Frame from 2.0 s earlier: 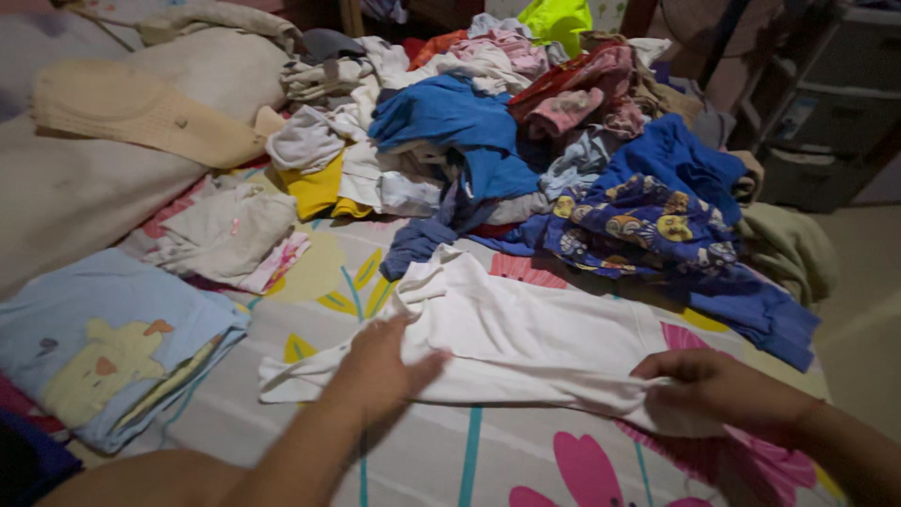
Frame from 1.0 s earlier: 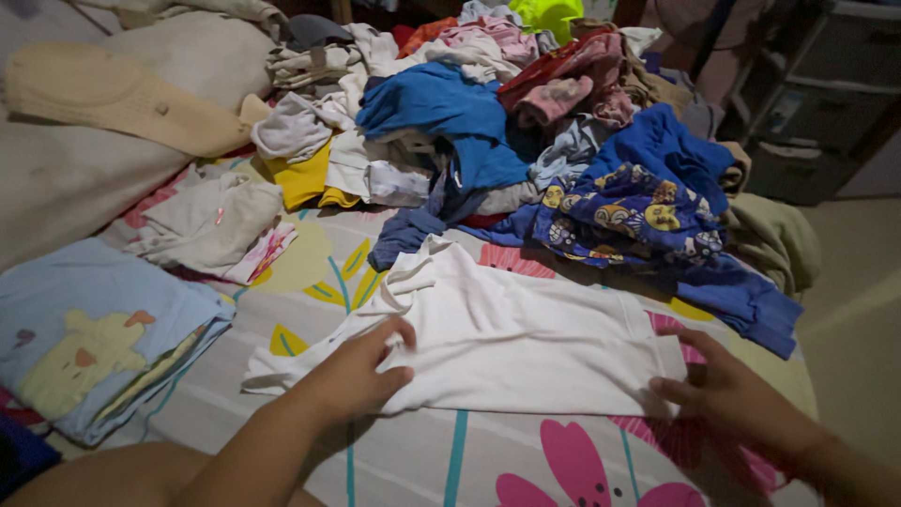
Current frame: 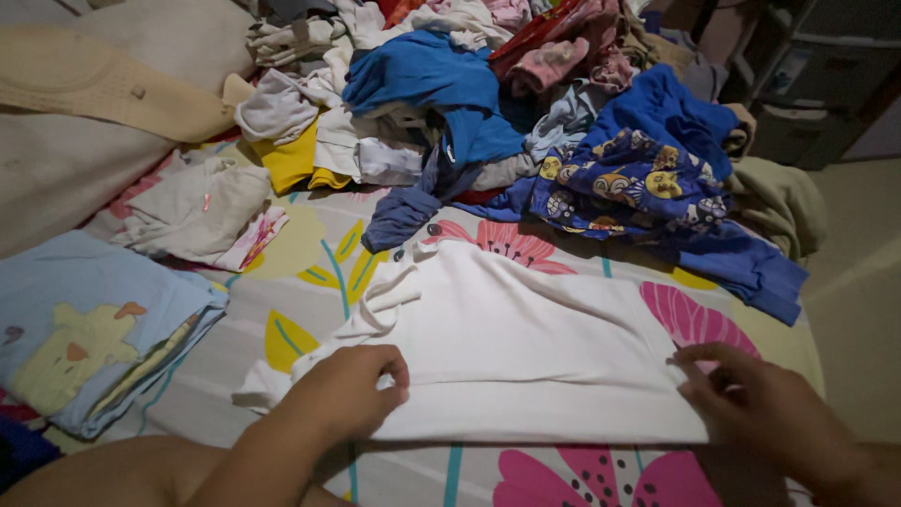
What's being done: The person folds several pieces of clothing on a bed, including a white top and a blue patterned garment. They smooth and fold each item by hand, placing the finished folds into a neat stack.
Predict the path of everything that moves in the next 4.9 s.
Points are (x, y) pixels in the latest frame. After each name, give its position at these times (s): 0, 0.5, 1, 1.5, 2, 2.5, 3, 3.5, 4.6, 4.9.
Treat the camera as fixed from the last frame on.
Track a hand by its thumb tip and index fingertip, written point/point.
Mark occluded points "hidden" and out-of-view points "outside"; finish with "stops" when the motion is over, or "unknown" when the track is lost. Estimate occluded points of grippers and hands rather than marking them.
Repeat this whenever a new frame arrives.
white tank top: (500, 355) (495, 356) (486, 356) (494, 355) (496, 361) (494, 360) stops
left hand: (398, 392)/(393, 379) (279, 375)/(261, 359) (298, 330)/(304, 318) (405, 410)/(381, 391) (371, 419)/(358, 416) (250, 382)/(244, 371) (328, 374)/(338, 363) (427, 371)/(423, 363) (375, 276)/(375, 257) (403, 267)/(392, 253)
right hand: (678, 385)/(682, 356) (656, 379)/(664, 357) (651, 380)/(660, 348) (671, 381)/(681, 363) (674, 397)/(673, 366) (675, 398)/(688, 373) (657, 372)/(659, 362) (599, 431)/(591, 368) (627, 266)/(626, 269) (613, 261)/(620, 278)

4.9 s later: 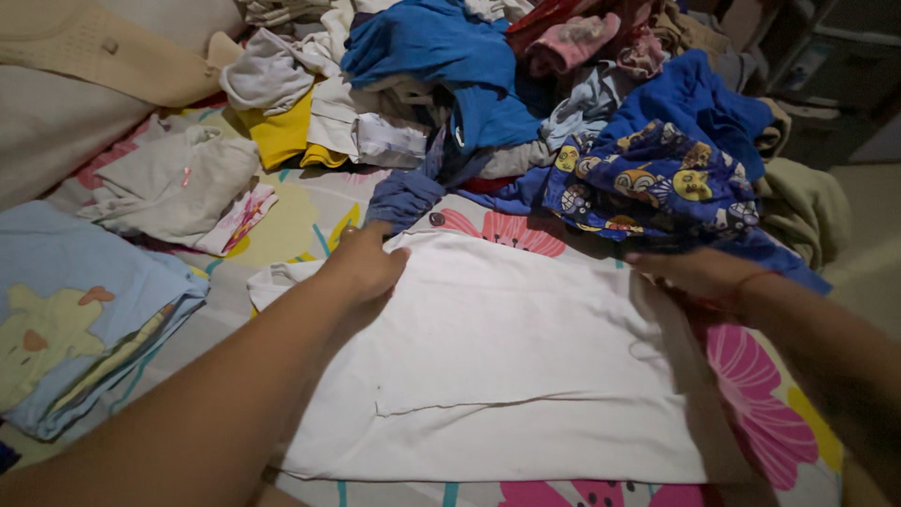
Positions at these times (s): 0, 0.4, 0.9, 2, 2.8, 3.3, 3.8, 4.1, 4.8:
white tank top: (493, 361) (495, 353) (492, 355) (489, 378) (464, 379) (461, 377) (453, 374) (451, 376) (429, 373)
left hand: (406, 254)/(394, 238) (408, 238)/(404, 227) (422, 225)/(424, 216) (366, 318)/(371, 314) (239, 278)/(245, 266) (213, 272)/(231, 259) (192, 417)/(177, 419) (198, 416)/(183, 400) (541, 412)/(481, 333)
right hand: (635, 259)/(640, 278) (656, 242)/(660, 245) (620, 229)/(616, 227) (701, 325)/(663, 311) (535, 384)/(521, 326) (583, 349)/(577, 295) (608, 334)/(616, 285) (610, 337)/(617, 287) (628, 325)/(656, 309)

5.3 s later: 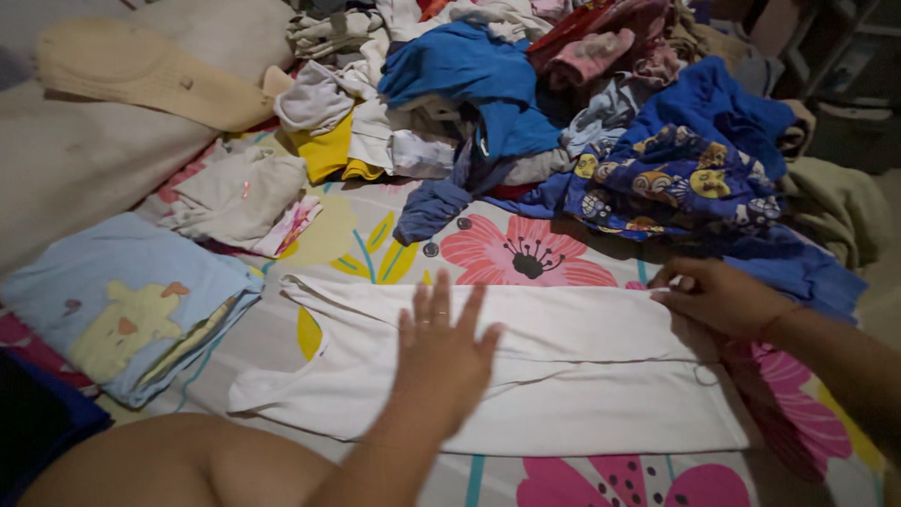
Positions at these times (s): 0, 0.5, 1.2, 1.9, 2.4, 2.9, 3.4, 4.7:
white tank top: (493, 370) (485, 365) (475, 359) (407, 375) (417, 369) (421, 371) (410, 367) (448, 342)
left hand: (496, 333)/(475, 286) (460, 332)/(439, 283) (572, 403)/(525, 338) (407, 344)/(387, 332) (460, 379)/(428, 322) (449, 355)/(442, 327) (388, 346)/(387, 324) (573, 374)/(533, 313)
right hand: (652, 295)/(654, 288) (673, 272)/(687, 280) (659, 304)/(644, 319) (441, 337)/(447, 315) (565, 325)/(550, 314) (533, 349)/(522, 333) (510, 351)/(522, 316) (564, 267)/(567, 253)

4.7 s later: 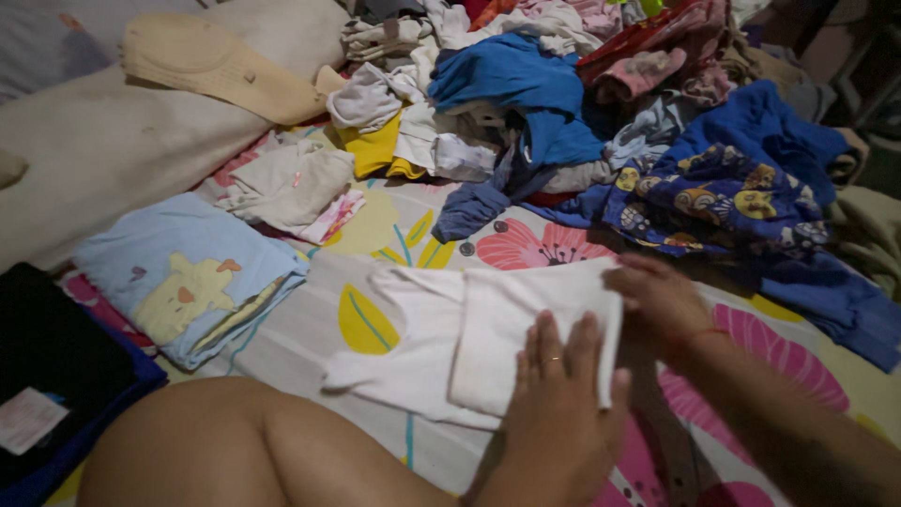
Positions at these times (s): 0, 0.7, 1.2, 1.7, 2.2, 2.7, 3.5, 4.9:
white tank top: (493, 338) (591, 354) (537, 353) (509, 320) (526, 333) (524, 332) (457, 340) outside
left hand: (623, 377)/(585, 316) (602, 334)/(600, 325) (489, 376)/(479, 326) (576, 381)/(517, 316) (540, 364)/(474, 314) (485, 357)/(442, 330) (428, 242)/(397, 260) outside
right hand: (613, 277)/(614, 264) (616, 227)/(607, 224) (504, 257)/(501, 250) (536, 319)/(522, 289) (561, 321)/(578, 268) (547, 328)/(541, 327) (426, 285)/(408, 308) (38, 303)/(24, 329)

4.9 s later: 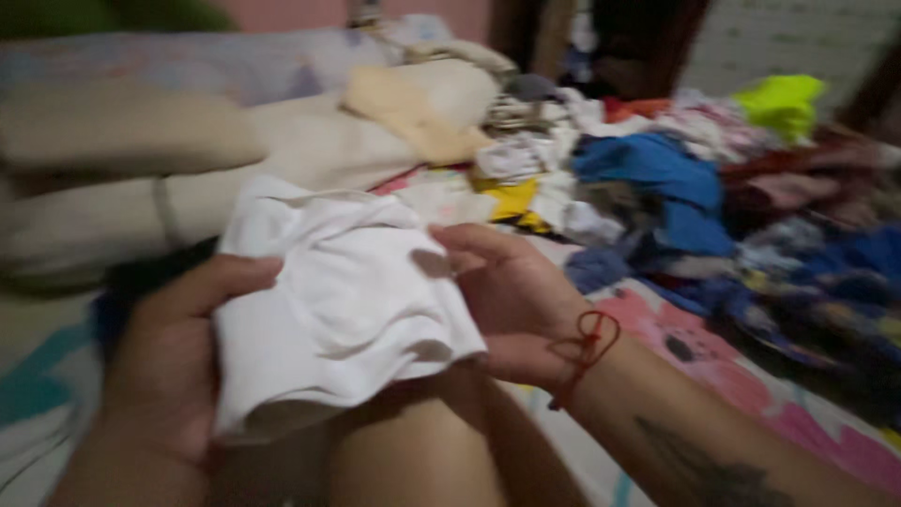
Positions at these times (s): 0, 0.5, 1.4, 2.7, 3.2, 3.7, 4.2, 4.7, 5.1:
white tank top: (338, 303) outside outside hidden hidden hidden hidden hidden hidden
blue cartoon-print shorts: (802, 317) (802, 317) (802, 317) (802, 317) (802, 317) (828, 326) (771, 364) (814, 285) (693, 408)
left hand: (267, 258)/(327, 242) outside outside (383, 227)/(363, 183) (765, 286)/(730, 249) (784, 356)/(761, 267) (722, 329)/(717, 314) (719, 267)/(752, 251) (651, 477)/(663, 474)
right hand: (440, 231)/(390, 246) (53, 457)/(13, 384) outside/(55, 434) (380, 302)/(381, 217) (832, 306)/(878, 253) (858, 344)/(854, 341) (829, 324)/(808, 333) (891, 356)/(872, 314) outside

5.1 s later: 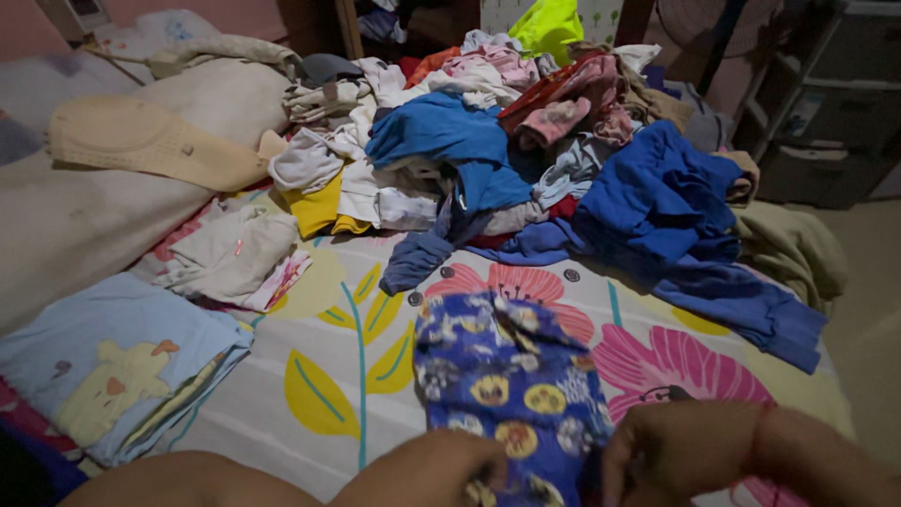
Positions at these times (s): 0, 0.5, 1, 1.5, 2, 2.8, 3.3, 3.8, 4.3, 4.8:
blue cartoon-print shorts: (510, 394) (507, 384) (514, 407) (528, 411) (534, 406) (533, 409) (532, 406) (528, 412) (531, 405) (539, 408)
left hand: (474, 501)/(488, 488) (534, 485)/(513, 407) (523, 458)/(516, 434) (524, 458)/(522, 437) (532, 463)/(524, 439) (532, 463)/(526, 439) (531, 468)/(527, 437) (529, 470)/(526, 440) (532, 474)/(490, 407) (500, 414)/(472, 380)
right hand: outside/(611, 506) (521, 420)/(499, 383) (515, 359)/(509, 314) (447, 349)/(448, 332) (432, 311)/(430, 291) (549, 320)/(547, 302) (552, 337)/(558, 328) (499, 322)/(485, 295) (449, 337)/(437, 302) (439, 287)/(435, 276)

